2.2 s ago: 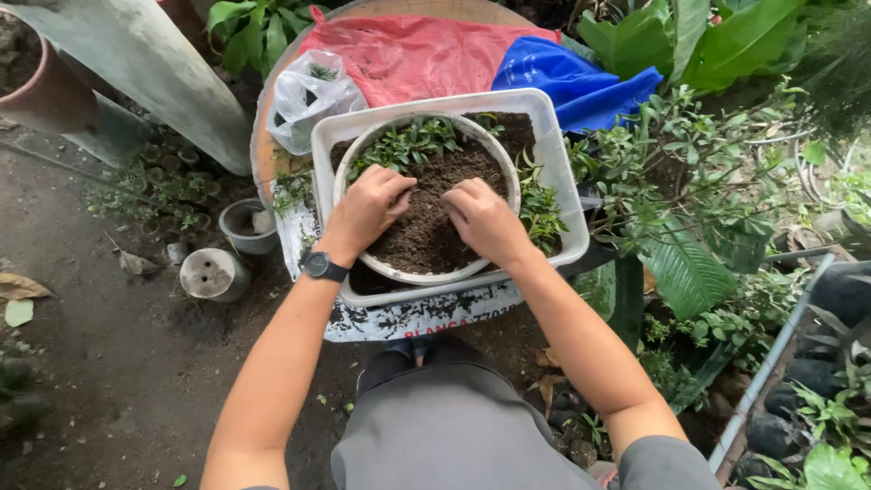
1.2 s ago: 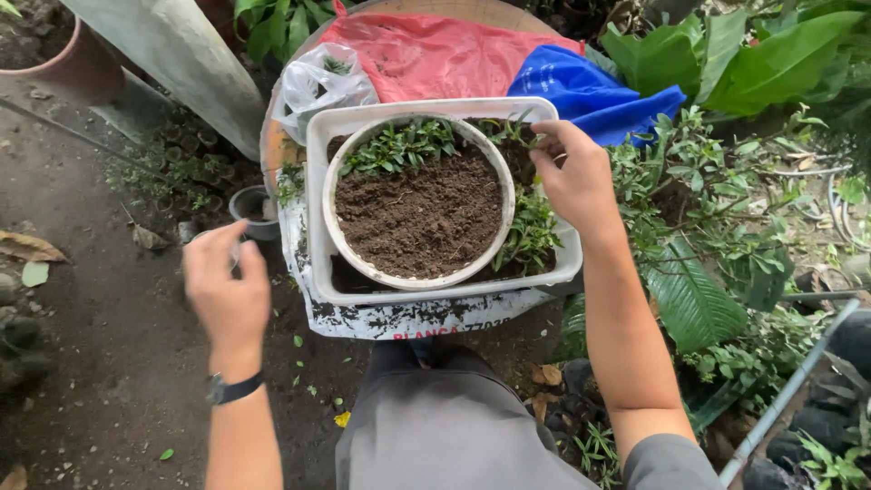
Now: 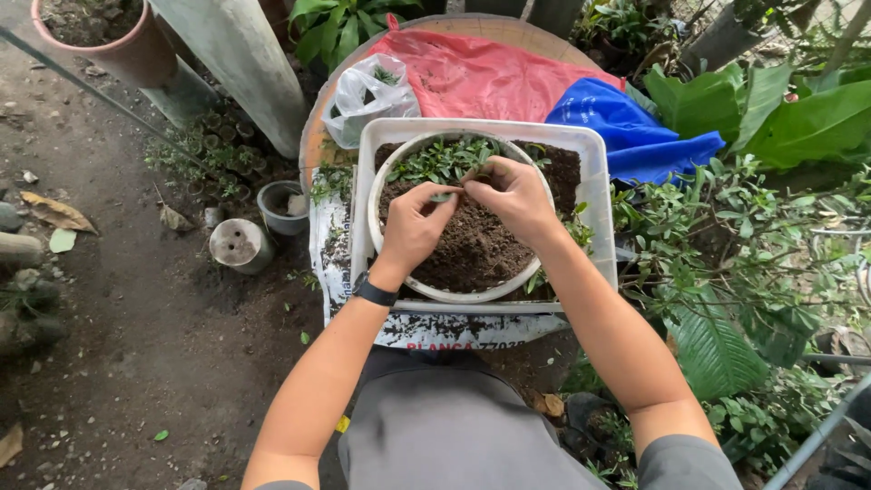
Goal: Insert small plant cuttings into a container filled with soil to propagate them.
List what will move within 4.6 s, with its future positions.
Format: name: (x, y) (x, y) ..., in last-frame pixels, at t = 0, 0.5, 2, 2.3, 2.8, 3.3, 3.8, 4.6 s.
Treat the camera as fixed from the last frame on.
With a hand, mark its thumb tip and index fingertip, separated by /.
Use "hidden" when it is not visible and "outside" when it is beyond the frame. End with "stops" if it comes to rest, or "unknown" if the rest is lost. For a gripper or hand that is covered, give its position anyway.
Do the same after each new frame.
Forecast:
small dark-leaved plant cutting: (464, 182) (466, 190) (420, 162) (378, 178) (377, 191) (375, 187) (376, 187) (396, 189)
left hand: (453, 198)/(458, 191) (460, 208)/(458, 210) (279, 269)/(273, 262) (376, 223)/(372, 214) (378, 218)/(375, 203) (379, 217)/(371, 197) (378, 216)/(374, 204) (389, 218)/(378, 195)
right hand: (469, 187)/(467, 181) (469, 199)/(467, 189) (422, 182)/(420, 166) (389, 195)/(391, 168) (397, 198)/(396, 186) (396, 199)/(393, 183) (398, 201)/(394, 189) (416, 212)/(418, 199)

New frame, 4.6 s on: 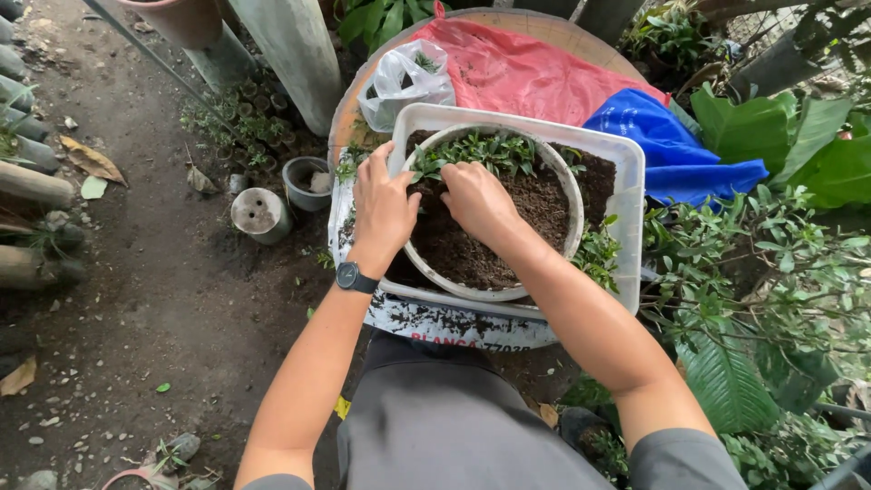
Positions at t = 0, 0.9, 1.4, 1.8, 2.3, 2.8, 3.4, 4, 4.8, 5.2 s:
small green leafy cutting: (573, 161) (573, 161) (573, 161) (579, 159) (585, 156) (475, 186) (454, 199) (466, 201) (436, 172) (434, 172)
left hand: (419, 201)/(411, 177) (408, 190)/(422, 172) (370, 161)/(381, 132) (426, 180)/(435, 154) (439, 194)/(453, 173) (460, 211)/(466, 189) (451, 205)/(449, 199) (451, 216)/(453, 205) (427, 214)/(439, 198) (423, 210)/(431, 191)
right hand: (446, 199)/(451, 186) (432, 209)/(432, 204) (388, 286)/(379, 278) (568, 163)/(550, 133) (586, 170)/(584, 160) (486, 200)/(486, 188) (463, 216)/(466, 194) (463, 210)/(466, 197) (449, 182)/(448, 169) (446, 187)/(448, 179)

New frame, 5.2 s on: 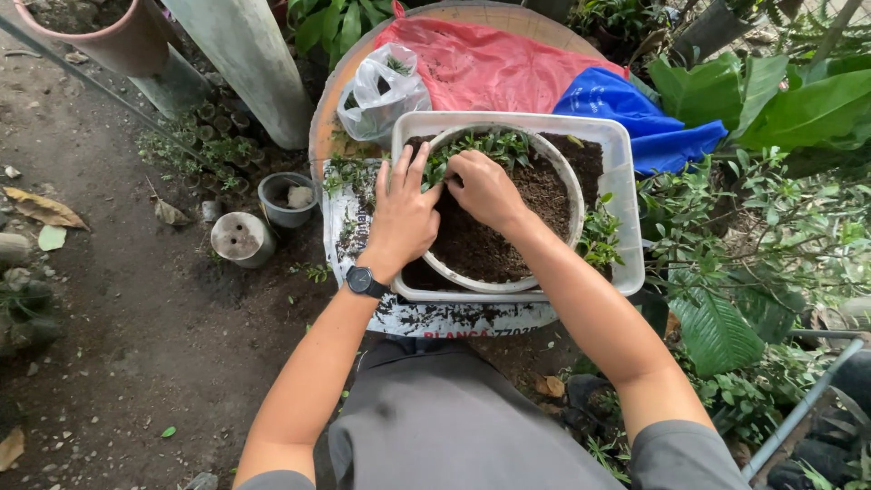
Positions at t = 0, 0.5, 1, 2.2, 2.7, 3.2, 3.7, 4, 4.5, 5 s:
left hand: (432, 210)/(436, 189) (430, 208)/(430, 197) (430, 205)/(431, 197) (428, 214)/(429, 200) (423, 205)/(427, 192) (602, 302)/(642, 292) (712, 371)/(766, 373) (754, 396)/(805, 405) (612, 310)/(638, 302) (458, 234)/(459, 219)
right hand: (451, 183)/(452, 175) (449, 186)/(450, 182) (447, 179)/(446, 178) (450, 187)/(456, 189) (447, 202)/(451, 195) (459, 176)/(468, 174) (465, 176)/(484, 186) (463, 183)/(482, 191) (470, 216)/(461, 206) (604, 193)/(605, 184)

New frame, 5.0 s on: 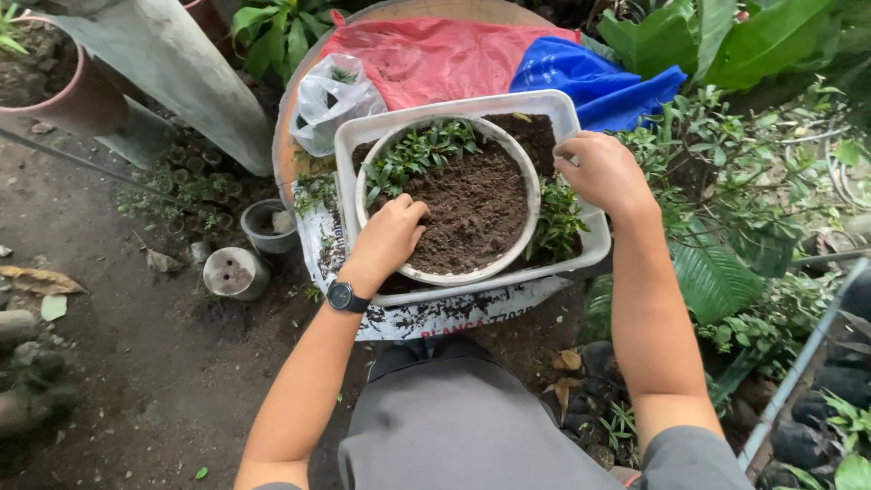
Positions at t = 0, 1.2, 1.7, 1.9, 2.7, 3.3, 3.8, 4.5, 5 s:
light green leafy cutting: hidden (406, 180) (408, 179) (414, 184) (412, 177) (431, 148) (431, 170) (424, 170) (408, 173)
left hand: (424, 233)/(421, 218) (407, 194)/(401, 186) (403, 195)/(403, 180) (405, 196)/(404, 186) (403, 196)/(401, 195) (399, 208)/(398, 205) (292, 298)/(289, 289) (418, 219)/(422, 196) (408, 216)/(407, 205)
right hand: (557, 164)/(558, 155) (420, 191)/(419, 187) (415, 201)/(413, 176) (416, 197)/(416, 185) (411, 190)/(418, 188) (429, 162)/(429, 159) (432, 183)/(433, 167) (428, 177)/(431, 163) (414, 181)/(419, 171)

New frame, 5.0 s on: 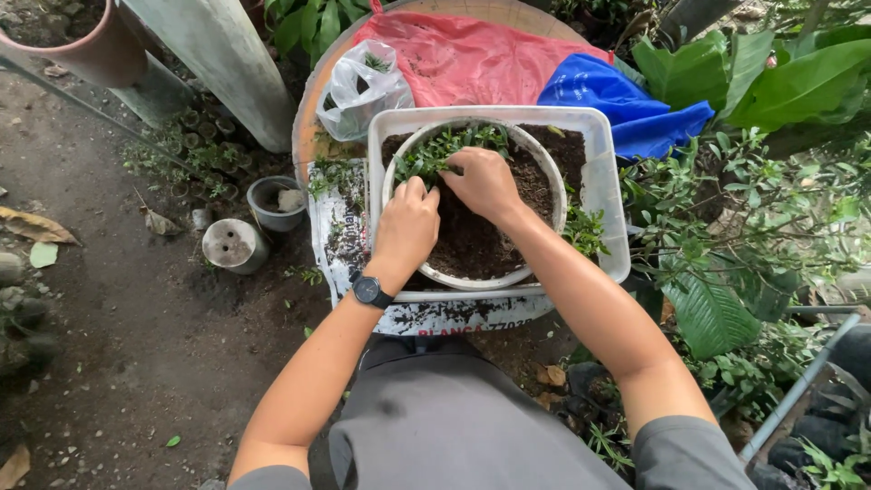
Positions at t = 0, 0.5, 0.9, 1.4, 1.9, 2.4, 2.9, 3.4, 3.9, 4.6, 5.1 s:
bright green rosette cutting: hidden hidden hidden hidden hidden hidden (577, 165) (462, 176) (446, 188) (440, 186) (458, 203)
left hand: (432, 209)/(433, 198) (433, 210)/(431, 206) (433, 209)/(433, 205) (434, 210)/(434, 205) (430, 212)/(437, 196) (431, 212)/(432, 209) (444, 213)/(444, 200) (449, 203)/(449, 189) (440, 204)/(438, 194) (441, 203)/(434, 196) (444, 214)/(443, 204)
right hand: (442, 174)/(448, 165) (444, 177)/(446, 166) (442, 179)/(447, 165) (440, 181)/(444, 168) (450, 185)/(445, 178) (581, 180)/(568, 170) (586, 174)/(584, 158) (470, 195)/(469, 181) (450, 203)/(452, 188) (492, 272)/(482, 261) (462, 235)/(467, 198)

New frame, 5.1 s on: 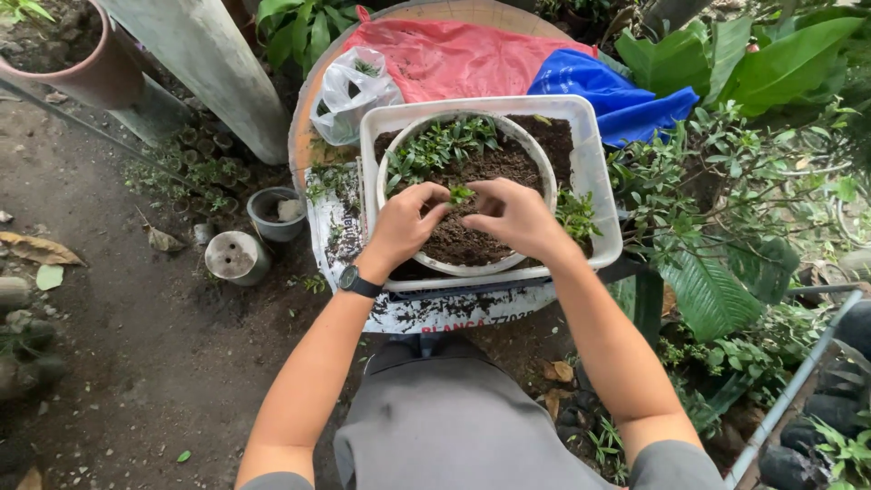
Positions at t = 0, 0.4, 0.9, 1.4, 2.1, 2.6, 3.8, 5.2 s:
bright green rosette cutting: (460, 195) (470, 168) (455, 155) (441, 160) (437, 161) (435, 160) (451, 158) hidden
left hand: (447, 206)/(446, 197) (443, 206)/(441, 194) (440, 198)/(436, 163) (439, 201)/(434, 172) (439, 203)/(432, 193) (437, 200)/(433, 193) (428, 204)/(438, 193) (452, 191)/(454, 180)
right hand: (466, 225)/(469, 189) (460, 184)/(462, 170) (455, 165)/(455, 147) (447, 166)/(443, 149) (444, 166)/(442, 142) (445, 167)/(441, 142) (549, 192)/(544, 188) (483, 169)/(487, 154)

